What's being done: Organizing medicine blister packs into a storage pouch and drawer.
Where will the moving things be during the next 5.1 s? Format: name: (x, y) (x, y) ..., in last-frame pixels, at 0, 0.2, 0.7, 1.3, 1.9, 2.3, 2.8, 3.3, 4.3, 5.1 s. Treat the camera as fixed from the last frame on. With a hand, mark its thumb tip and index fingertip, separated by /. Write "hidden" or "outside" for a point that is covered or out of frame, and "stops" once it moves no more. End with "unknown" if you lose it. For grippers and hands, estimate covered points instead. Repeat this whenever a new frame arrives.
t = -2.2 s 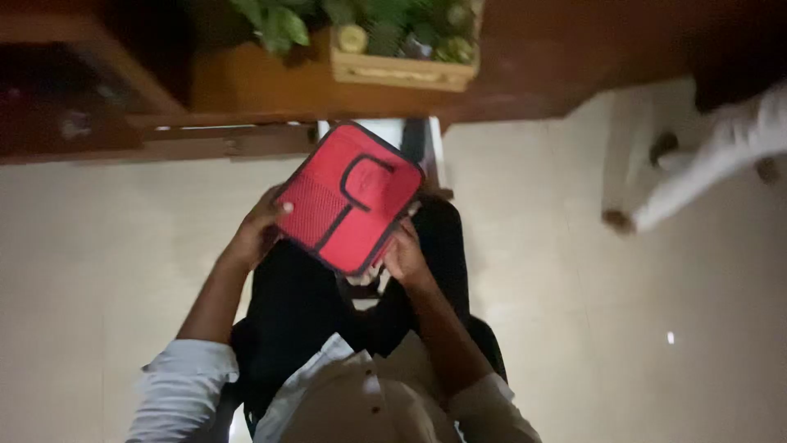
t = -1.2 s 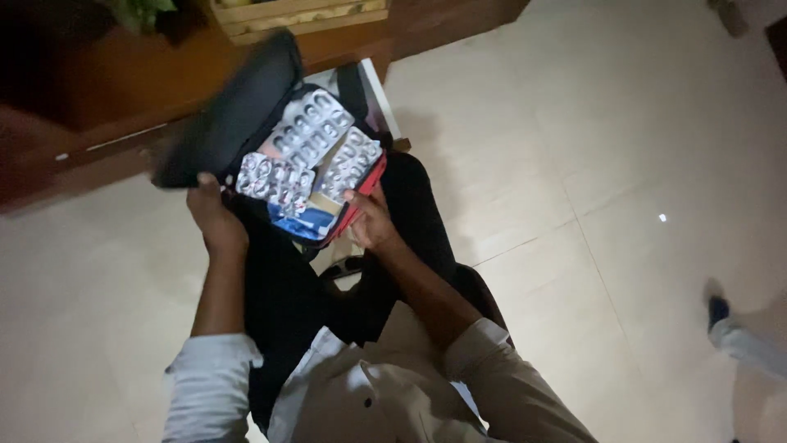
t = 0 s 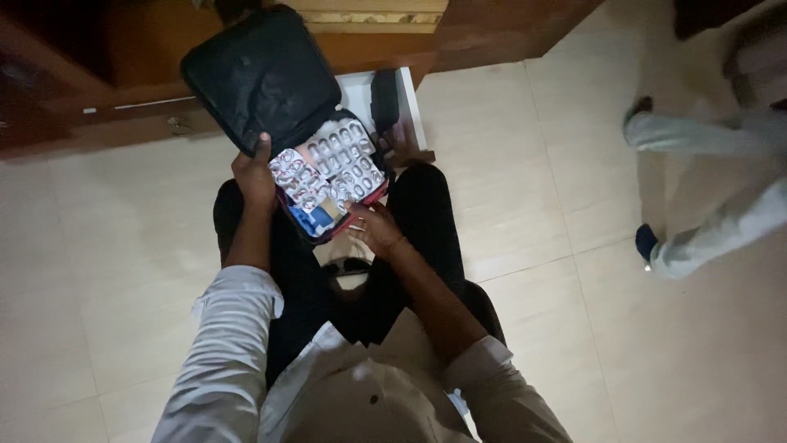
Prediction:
red zippered pouch with black trim: (305, 141) (306, 139) (303, 136) (303, 136) (304, 133) (292, 130) (307, 127) (315, 123) (308, 127) (307, 134)
red-printed foil blister pack: (299, 178) (299, 178) (299, 178) (299, 178) (303, 173) (288, 167) (302, 162) (308, 166) (314, 170) (316, 168)
large silver blister pack: (339, 145) (339, 145) (339, 145) (342, 136) (340, 143) (351, 136) (359, 133) (369, 143) (355, 140) (350, 143)
left hand: (264, 133)/(267, 131) (264, 131)/(270, 133) (257, 133)/(269, 125) (260, 133)/(274, 126) (284, 139)/(280, 136) (258, 140)/(262, 143) (272, 124)/(272, 119) (289, 144)/(282, 122) (292, 149)/(273, 128) (296, 150)/(274, 126)
right hand: (351, 204)/(350, 196) (355, 206)/(354, 198) (363, 205)/(369, 195) (321, 179)/(331, 142) (314, 187)/(319, 154) (318, 182)/(325, 150) (321, 189)/(330, 154) (321, 194)/(324, 158) (337, 177)/(351, 140) (350, 160)/(348, 131)

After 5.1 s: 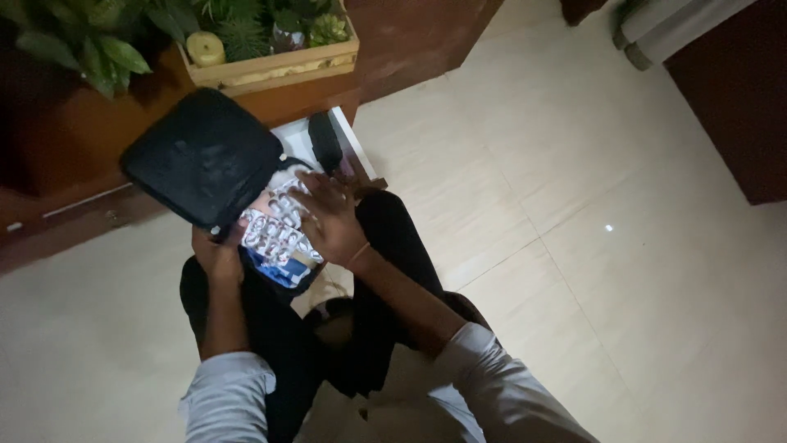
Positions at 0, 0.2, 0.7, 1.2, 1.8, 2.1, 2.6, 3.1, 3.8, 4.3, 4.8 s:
red zippered pouch with black trim: (252, 199) (250, 193) (252, 192) (248, 195) (267, 197) (279, 208) (278, 207) (275, 212) (270, 221) (274, 201) (276, 199)
left hand: (245, 218)/(217, 200) (246, 218)/(216, 199) (233, 218)/(211, 198) (235, 220)/(210, 201) (200, 214)/(202, 205) (211, 212)/(205, 194) (209, 241)/(196, 220) (239, 253)/(236, 242) (265, 259)/(227, 246) (245, 227)/(219, 203) (232, 225)/(216, 203)
right hand: (298, 218)/(289, 191) (281, 241)/(274, 211) (329, 204)/(328, 175) (325, 205)/(327, 175) (343, 194)/(344, 187) (342, 189)/(339, 185) (346, 192)/(342, 185) (342, 173)/(336, 176) (324, 201)/(320, 188) (326, 184)/(321, 171) (332, 173)/(332, 173)

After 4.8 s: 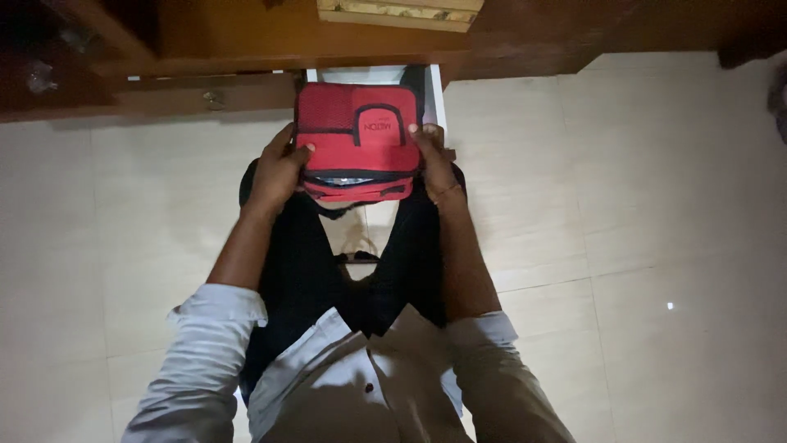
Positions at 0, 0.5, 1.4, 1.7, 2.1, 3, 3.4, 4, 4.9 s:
red zippered pouch with black trim: (357, 139) (367, 133) (385, 120) (397, 114) (406, 110) (377, 135) (376, 136) (389, 123) (359, 150)
left hand: (312, 148)/(304, 123) (309, 148)/(311, 126) (314, 153)/(283, 118) (360, 239)/(360, 231) (299, 159)/(303, 116) (390, 126)/(385, 111) (383, 154)/(399, 125) (405, 119)/(397, 100) (357, 151)/(378, 126)
right hand: (416, 132)/(415, 133) (414, 153)/(411, 126) (432, 153)/(416, 133) (429, 156)/(437, 131) (429, 152)/(440, 125) (396, 158)/(430, 119) (401, 157)/(430, 118) (414, 150)/(418, 127) (399, 167)/(416, 126)

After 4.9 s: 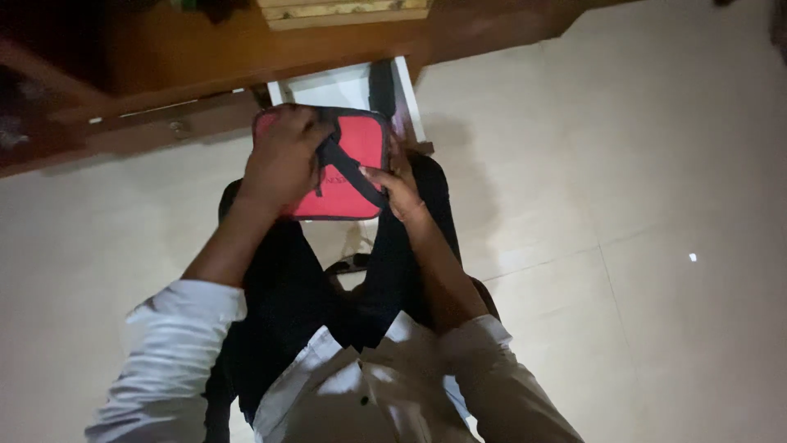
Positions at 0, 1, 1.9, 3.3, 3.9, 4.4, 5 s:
red zippered pouch with black trim: (322, 162) (326, 157) (331, 154) (324, 161) (305, 186) (287, 214) (270, 215)
left hand: (317, 165)/(333, 137) (322, 170)/(319, 157) (340, 152)/(341, 137) (290, 235)/(300, 217) (296, 240)/(251, 183) (248, 224)/(209, 208) (159, 177)/(176, 178)
right hand: (367, 172)/(380, 128) (363, 167)/(387, 122) (366, 163)/(383, 128) (369, 151)/(370, 138) (374, 161)/(354, 160) (336, 226)/(327, 212) (350, 244)/(326, 176)

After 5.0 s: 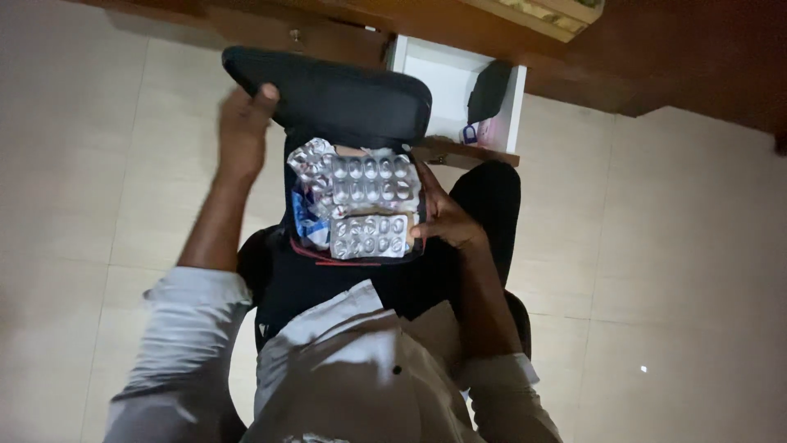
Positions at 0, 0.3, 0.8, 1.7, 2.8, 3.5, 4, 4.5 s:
red zippered pouch with black trim: (350, 172) (349, 162) stops
red-printed foil blister pack: (315, 170) (315, 170) (315, 170) (312, 163) (340, 152) (317, 171) (313, 159) (312, 160)
large silver blister pack: (373, 180) (373, 180) (373, 180) (345, 171) (360, 155) (348, 171) (351, 166) (362, 161)
left hand: (271, 88)/(278, 94) (269, 93)/(295, 109) (258, 100)/(288, 116) (285, 105)/(312, 105) (280, 101)/(308, 103) (281, 103)/(307, 99) (278, 100)/(307, 96) (296, 123)/(291, 103)
right hand: (414, 235)/(410, 158) (402, 228)/(402, 153) (412, 179)/(416, 149) (305, 206)/(310, 165) (362, 168)/(349, 146) (355, 200)/(347, 167) (357, 184)/(358, 168) (414, 155)/(416, 143)

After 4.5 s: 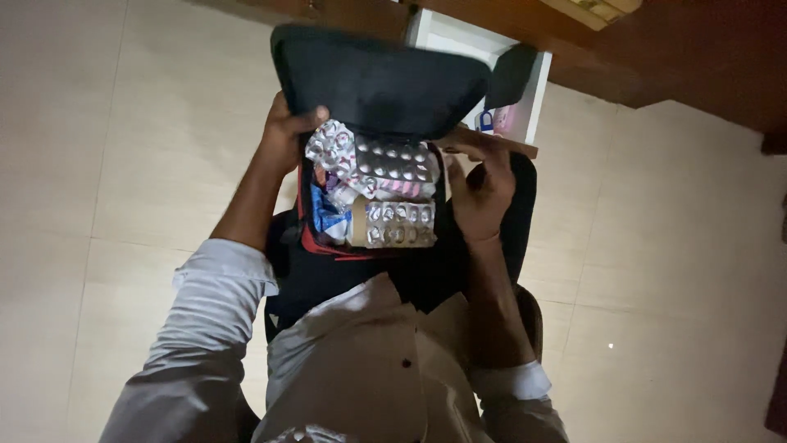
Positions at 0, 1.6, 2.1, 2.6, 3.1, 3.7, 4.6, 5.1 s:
red zippered pouch with black trim: (375, 154) (342, 162) (368, 155) (343, 175) (372, 184) (381, 187) (376, 172) (362, 148)
right hand: (449, 158)/(454, 146) (446, 153)/(409, 139) (449, 159)/(430, 136) (412, 172)/(410, 142) (431, 176)/(424, 146) (436, 167)/(429, 139) (464, 148)/(419, 132) (427, 162)/(421, 132)

